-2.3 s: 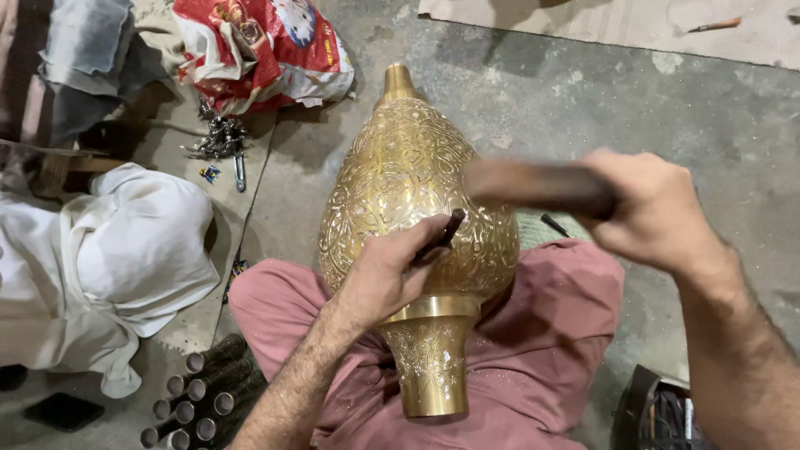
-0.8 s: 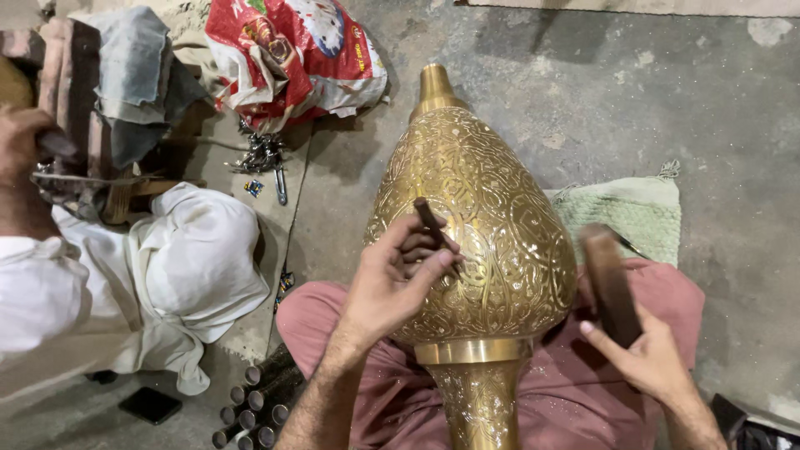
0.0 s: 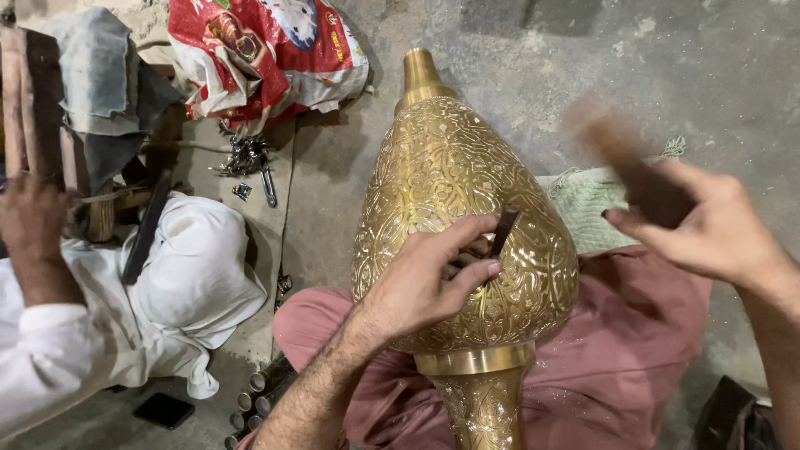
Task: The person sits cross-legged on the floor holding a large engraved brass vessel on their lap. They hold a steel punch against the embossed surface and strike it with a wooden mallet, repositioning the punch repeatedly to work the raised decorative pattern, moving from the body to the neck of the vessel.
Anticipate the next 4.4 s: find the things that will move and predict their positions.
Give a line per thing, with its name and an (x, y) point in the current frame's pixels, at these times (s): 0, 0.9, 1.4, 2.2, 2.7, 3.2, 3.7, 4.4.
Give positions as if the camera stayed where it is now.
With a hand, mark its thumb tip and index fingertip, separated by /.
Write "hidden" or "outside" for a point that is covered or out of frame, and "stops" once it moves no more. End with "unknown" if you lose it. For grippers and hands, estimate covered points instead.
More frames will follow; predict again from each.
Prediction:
wooden mallet: (644, 181) (649, 148) (653, 178) (614, 229) (639, 248) (685, 267) (705, 283) (718, 321)
steel punch: (501, 236) (509, 239) (521, 245) (530, 254) (535, 261) (541, 273) (546, 283) (548, 298)
left hand: (493, 267)/(503, 227) (496, 272)/(503, 228) (507, 275)/(525, 238) (504, 283)/(535, 248) (506, 286)/(541, 253) (511, 297)/(556, 267) (510, 300)/(556, 278) (510, 306)/(558, 295)
right hand: (629, 224)/(626, 194) (600, 225)/(607, 200) (601, 239)/(603, 216) (606, 259)/(604, 233) (604, 272)/(615, 250) (619, 290)/(629, 267) (624, 298)/(640, 271) (623, 319)/(646, 302)

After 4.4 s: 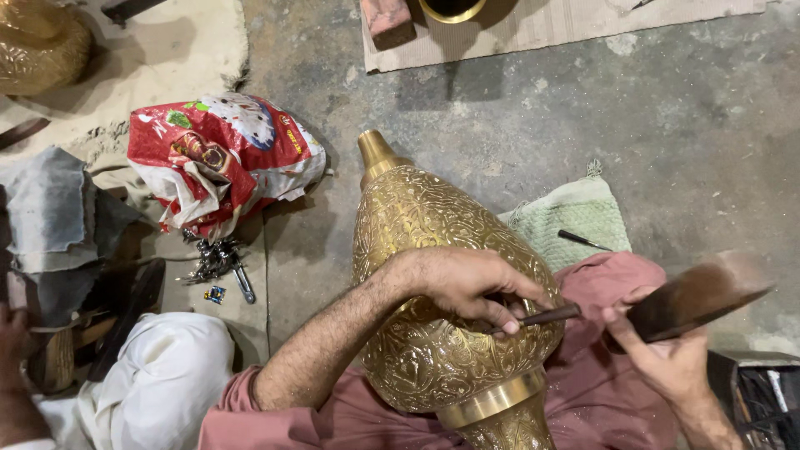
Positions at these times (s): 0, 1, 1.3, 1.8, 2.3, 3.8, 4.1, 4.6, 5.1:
wooden mallet: (688, 300) (631, 345) (637, 342) (660, 356) (707, 383) (625, 396) (663, 393) (671, 383) (674, 391)
steel punch: (545, 318) (547, 340) (548, 342) (545, 352) (546, 360) (539, 376) stops
left hand: (515, 334)/(552, 312) (513, 347)/(557, 336) (512, 351)/(558, 341) (509, 354)/(555, 349) (511, 360)/(562, 362) (507, 372)/(555, 384) (504, 376)/(554, 389) (504, 372)/(556, 387) (502, 372)/(549, 387)
right hand: (613, 321)/(626, 300) (627, 338)/(645, 323) (631, 347)/(646, 321) (631, 354)/(644, 330) (623, 372)/(636, 359) (615, 354)/(633, 352) (613, 346)/(636, 342) (617, 345)/(635, 342) (623, 345)/(643, 341)

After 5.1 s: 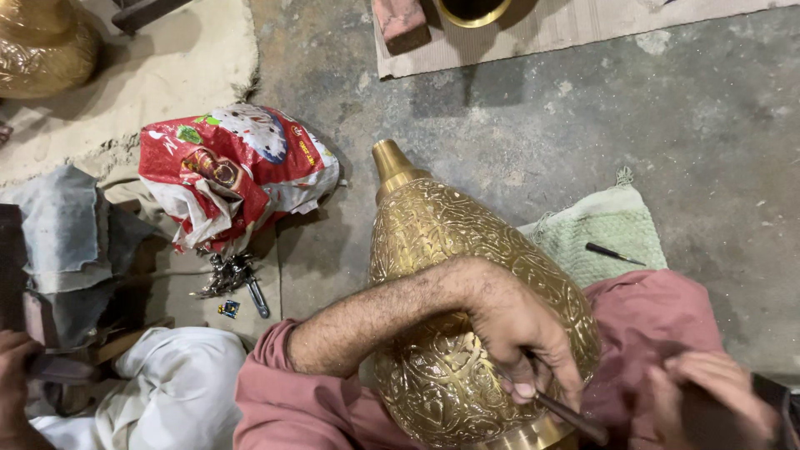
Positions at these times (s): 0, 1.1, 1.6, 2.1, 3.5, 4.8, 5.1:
wooden mallet: (712, 419) (737, 418) (753, 393) (702, 348) (591, 239) (580, 256) (542, 185)
steel punch: (562, 411) (557, 394) (553, 373) (539, 350) (501, 297) (452, 304) (446, 314)
left hand: (525, 401)/(576, 417) (522, 398)/(579, 407) (517, 373)/(566, 371) (510, 359)/(556, 345) (497, 336)/(513, 292) (466, 331)/(462, 312) (470, 340)/(453, 316)
right hand: (653, 366)/(676, 363) (651, 368)/(677, 361) (651, 363)/(679, 340) (651, 346)/(667, 321) (637, 261)/(614, 202) (634, 278)/(597, 223) (581, 222)/(544, 159)

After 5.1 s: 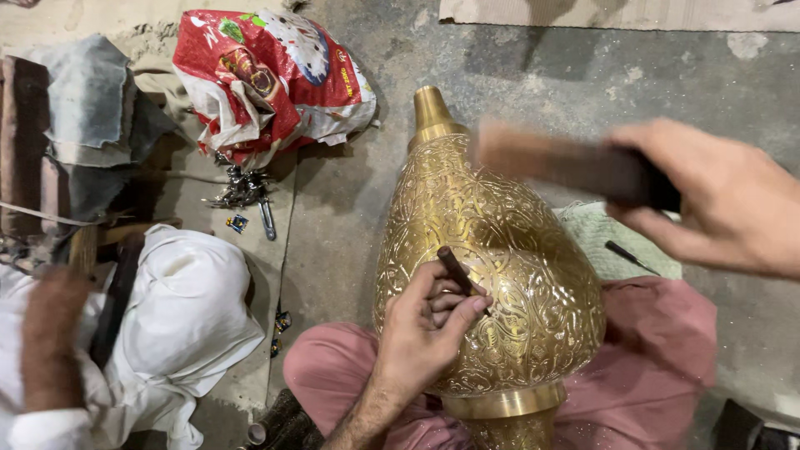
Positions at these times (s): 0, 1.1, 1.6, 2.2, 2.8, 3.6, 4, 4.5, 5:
wooden mallet: (590, 169) (535, 187) (534, 164) (585, 183) (608, 278) (727, 359) (642, 361) (638, 329) (654, 305)
steel punch: (459, 275) (476, 258) (474, 262) (470, 259) (559, 240) (579, 314) (571, 323) (571, 306) (566, 297)
left hand: (477, 305)/(465, 279) (492, 290)/(478, 258) (483, 285)/(477, 262) (480, 286)/(474, 259) (539, 266)/(564, 247) (544, 312)/(589, 322) (537, 315)/(581, 323) (542, 309)/(584, 317) (534, 301)/(575, 300)
right hand: (619, 215)/(601, 142) (601, 210)/(579, 173) (589, 205)/(566, 165) (638, 195)/(600, 164) (609, 326)/(623, 288) (632, 342)/(651, 337) (613, 352)/(646, 332) (618, 345)/(642, 310) (624, 329)/(645, 291)

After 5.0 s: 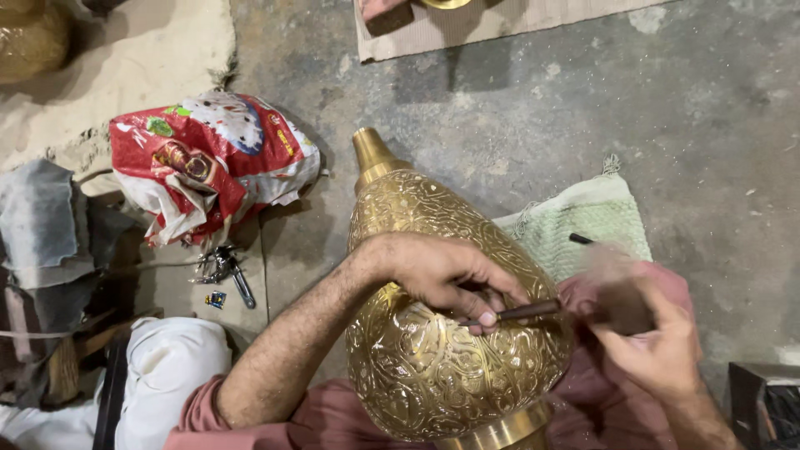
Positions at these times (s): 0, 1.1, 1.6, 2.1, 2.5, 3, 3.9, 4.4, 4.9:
wooden mallet: (619, 294) (588, 250) (565, 238) (602, 219) (643, 207) (597, 192) (499, 209) (481, 205) (461, 206)
steel punch: (522, 312) (496, 280) (487, 272) (500, 281) (507, 281) (490, 268) (458, 262) (447, 264) (437, 267)
left hand: (491, 324)/(533, 312) (477, 305)/(504, 275) (471, 299)/(493, 268) (476, 302)/(512, 273) (483, 307)/(517, 277) (473, 298)/(499, 261) (454, 293)/(465, 257) (447, 296)/(448, 261) (445, 298)/(434, 262)
right hand: (597, 323)/(607, 281) (580, 287)/(579, 241) (572, 274)/(563, 228) (585, 276)/(600, 220) (591, 271)/(592, 257) (577, 257)/(586, 234) (544, 250)/(527, 220) (530, 228)/(513, 209) (520, 216)/(499, 197)

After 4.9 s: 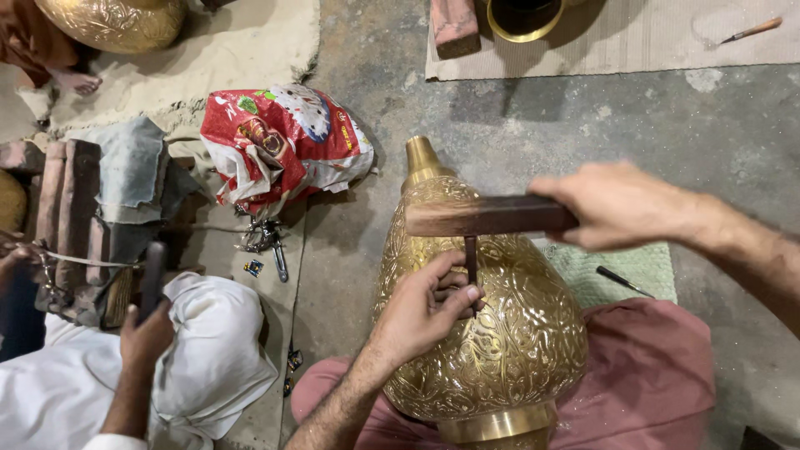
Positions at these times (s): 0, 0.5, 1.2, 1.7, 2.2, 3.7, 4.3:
wooden mallet: (502, 215) (489, 210) (483, 218) (481, 214) (470, 230) (435, 256) (461, 252)
steel punch: (471, 264) (465, 265) (457, 274) (450, 281) (441, 295) (435, 319) (437, 317)
left hand: (474, 292)/(470, 260) (469, 296)/(466, 261) (468, 301)/(463, 276) (465, 304)/(459, 281) (459, 316)/(450, 298) (456, 335)/(444, 330) (463, 330)/(452, 336)
right hand: (556, 233)/(538, 213) (538, 222)/(532, 208) (542, 210)/(517, 197) (520, 206)/(510, 196) (516, 210)/(502, 211) (488, 233)/(465, 232) (502, 233)/(489, 227)

